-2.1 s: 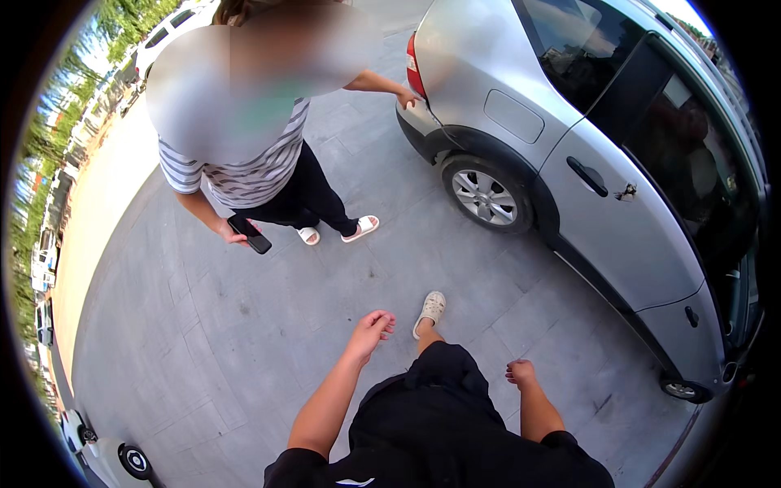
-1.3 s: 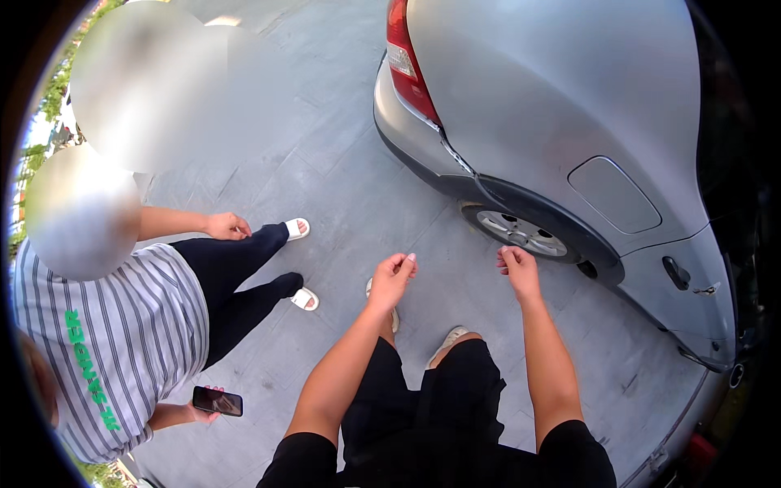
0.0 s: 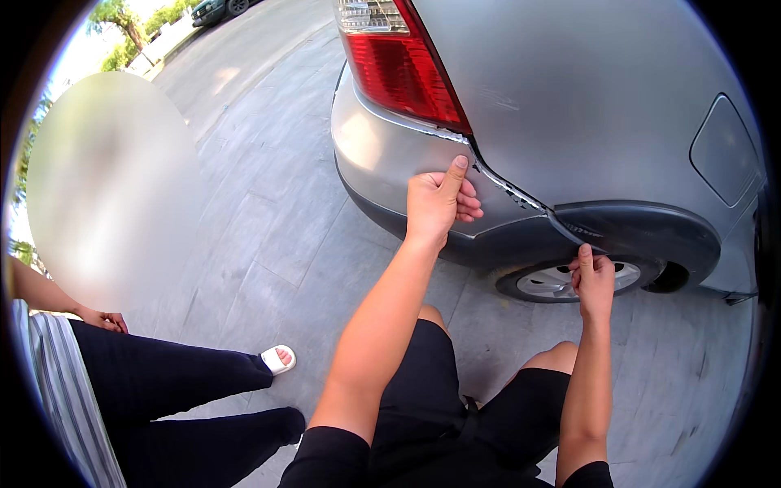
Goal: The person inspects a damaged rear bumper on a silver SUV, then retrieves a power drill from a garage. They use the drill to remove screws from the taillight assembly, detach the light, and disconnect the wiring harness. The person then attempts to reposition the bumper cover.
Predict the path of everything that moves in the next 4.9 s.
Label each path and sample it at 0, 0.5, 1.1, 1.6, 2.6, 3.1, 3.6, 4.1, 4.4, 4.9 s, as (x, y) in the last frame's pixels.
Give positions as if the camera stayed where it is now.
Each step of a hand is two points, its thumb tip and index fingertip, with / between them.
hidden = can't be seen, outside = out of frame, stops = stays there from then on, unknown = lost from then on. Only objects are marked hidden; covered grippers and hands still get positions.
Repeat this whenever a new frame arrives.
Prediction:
left hand: (461, 155)/(467, 193) (443, 132)/(465, 178) (440, 124)/(455, 164) (465, 155)/(474, 193) (454, 159)/(457, 198) (452, 162)/(421, 130) (445, 163)/(431, 127) (437, 172)/(429, 130) (432, 180)/(426, 134) (435, 191)/(429, 139)
right hand: (584, 245)/(577, 265) (597, 240)/(586, 264) (602, 246)/(587, 268) (598, 242)/(580, 262) (516, 287)/(514, 275) (513, 321)/(510, 313) (498, 353)/(496, 341) (498, 359)/(496, 346) (497, 354)/(496, 342) (493, 338)/(494, 330)

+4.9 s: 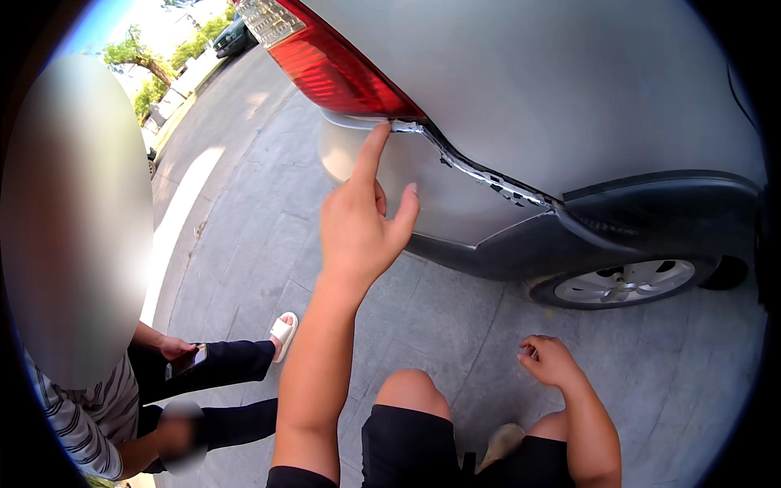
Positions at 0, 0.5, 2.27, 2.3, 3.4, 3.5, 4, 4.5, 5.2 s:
silver and black rear bumper cover: (430, 195) (430, 195) (430, 195) (430, 195) (430, 195) (430, 195) (465, 188) (411, 179) (449, 189)
left hand: (405, 193)/(385, 132) (408, 186)/(388, 136) (454, 194)/(384, 128) (454, 195)/(383, 128) (463, 230)/(375, 153) (455, 239)/(378, 176) (379, 217)/(375, 226) (364, 235)/(386, 226) (383, 231)/(423, 224)
right hand: (520, 358)/(523, 347) (521, 353)/(525, 345) (569, 254)/(577, 255) (569, 254)/(576, 256) (565, 264)/(577, 254) (571, 266)/(582, 258) (540, 261)/(529, 284) (449, 162)/(434, 133) (456, 150)/(475, 193)

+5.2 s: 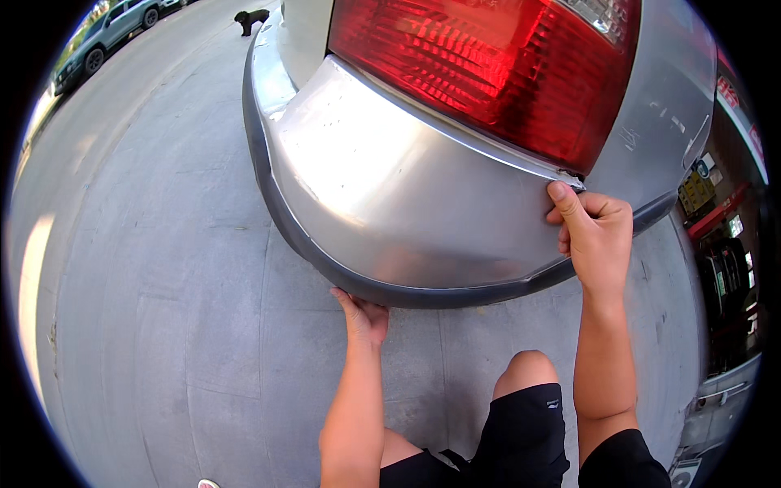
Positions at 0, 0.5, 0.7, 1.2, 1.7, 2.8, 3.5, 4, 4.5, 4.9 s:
silver and black rear bumper cover: (476, 220) (476, 222) (471, 225) (423, 238) (461, 277) (573, 263) (507, 250) (504, 243) (541, 251) (548, 244)
left hand: (327, 290)/(356, 267) (316, 292)/(350, 270) (318, 293)/(350, 268) (302, 286)/(335, 265) (335, 281)/(339, 270) (543, 335)/(557, 298) (560, 314)/(551, 273) (553, 324)/(537, 285) (547, 328)/(532, 289) (544, 328)/(531, 285)
right hand: (551, 181)/(555, 220) (544, 172)/(544, 204) (542, 174)/(543, 208) (593, 276)/(610, 273) (588, 334)/(585, 294) (562, 309)/(559, 276) (571, 276)/(565, 257) (573, 274)/(565, 257) (579, 284)/(572, 265) (580, 271)/(572, 256)

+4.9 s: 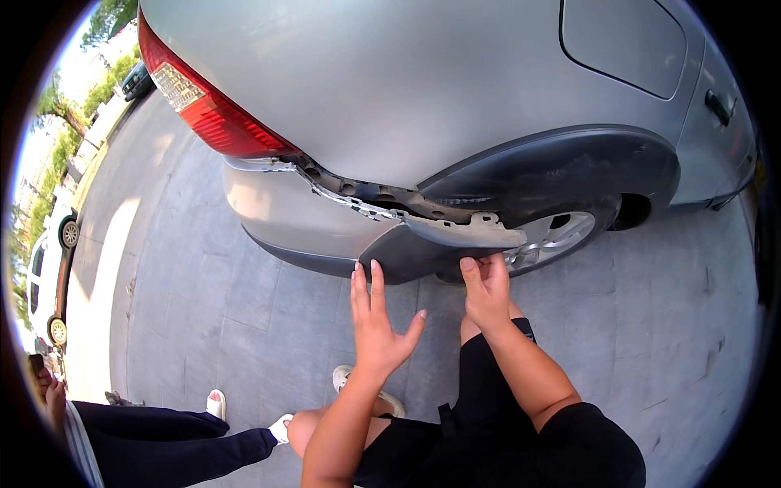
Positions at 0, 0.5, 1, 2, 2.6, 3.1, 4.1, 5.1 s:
silver and black rear bumper cover: (317, 223) (318, 224) (307, 218) (323, 206) (300, 206) (340, 205) (334, 208) (365, 201)
left hand: (418, 314)/(373, 263) (415, 311)/(370, 265) (427, 294)/(373, 255) (434, 294)/(407, 253) (380, 280)/(339, 251) (295, 254)/(329, 250) unknown
right hand: (464, 259)/(468, 241) (449, 266)/(455, 249) (459, 247)/(465, 233) (334, 282)/(328, 267) (332, 225)/(302, 171) (313, 180)/(344, 184) (358, 152)/(368, 186) (374, 195)/(389, 195)

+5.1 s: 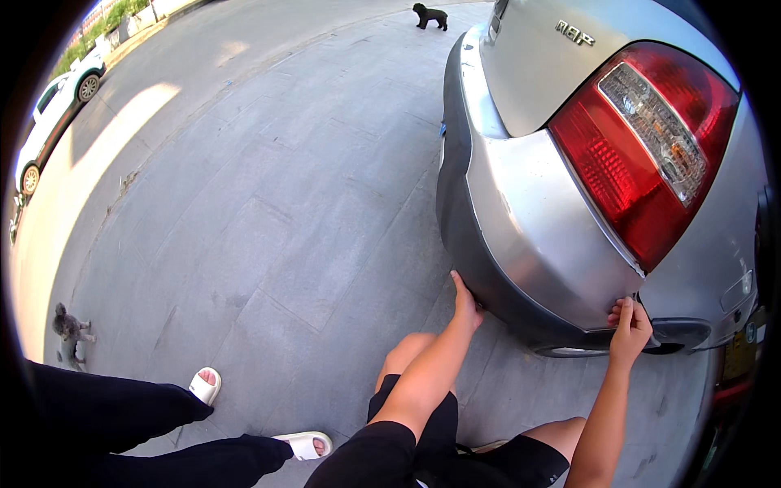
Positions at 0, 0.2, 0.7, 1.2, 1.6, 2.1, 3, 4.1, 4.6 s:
silver and black rear bumper cover: (567, 278) (573, 283) (557, 280) (594, 289) (623, 327) (627, 343) (636, 330) (628, 320) (638, 327)
left hand: (451, 271)/(476, 273) (452, 270)/(476, 272) (444, 261)/(445, 257) (583, 335)/(614, 288) (601, 340)/(618, 283) (606, 331)/(575, 313) (610, 334)/(576, 296) (615, 329)/(587, 279) (612, 350)/(588, 296)
right hand: (625, 301)/(621, 302) (592, 334)/(639, 310) (592, 339)/(628, 317) (609, 338)/(623, 339) (615, 343)/(620, 333) (625, 362)/(627, 347) (625, 357)/(627, 347) (641, 347)/(636, 328) (643, 352)/(637, 334)

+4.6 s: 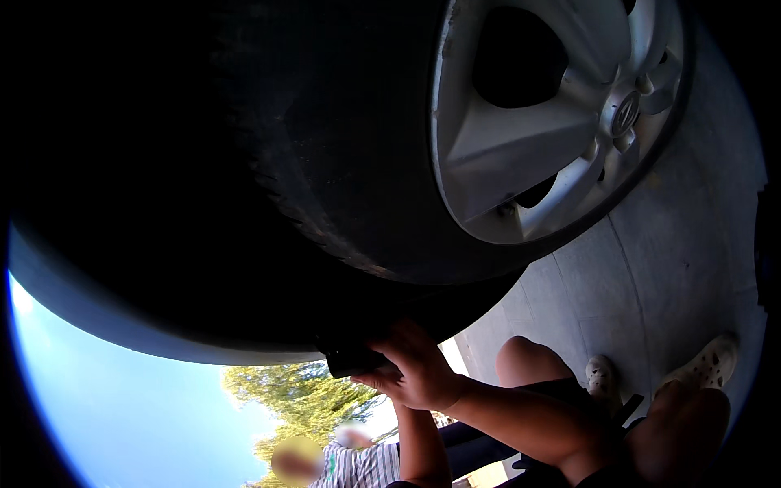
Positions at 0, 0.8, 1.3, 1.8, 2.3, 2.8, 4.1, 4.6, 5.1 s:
silver and black rear bumper cover: (350, 360) (371, 358) (358, 365) (368, 342) (344, 345) (343, 356) (352, 361) (350, 352) (365, 332)
left hand: (379, 376)/(369, 350) (387, 362)/(358, 337) unknown
right hand: (359, 380)/(365, 341) (375, 391)/(366, 347) (408, 382)/(390, 324) (377, 362)/(390, 310) (342, 361)/(347, 312) (340, 377)/(335, 339) (354, 381)/(335, 334) (349, 374)/(336, 337) (355, 358)/(348, 330)

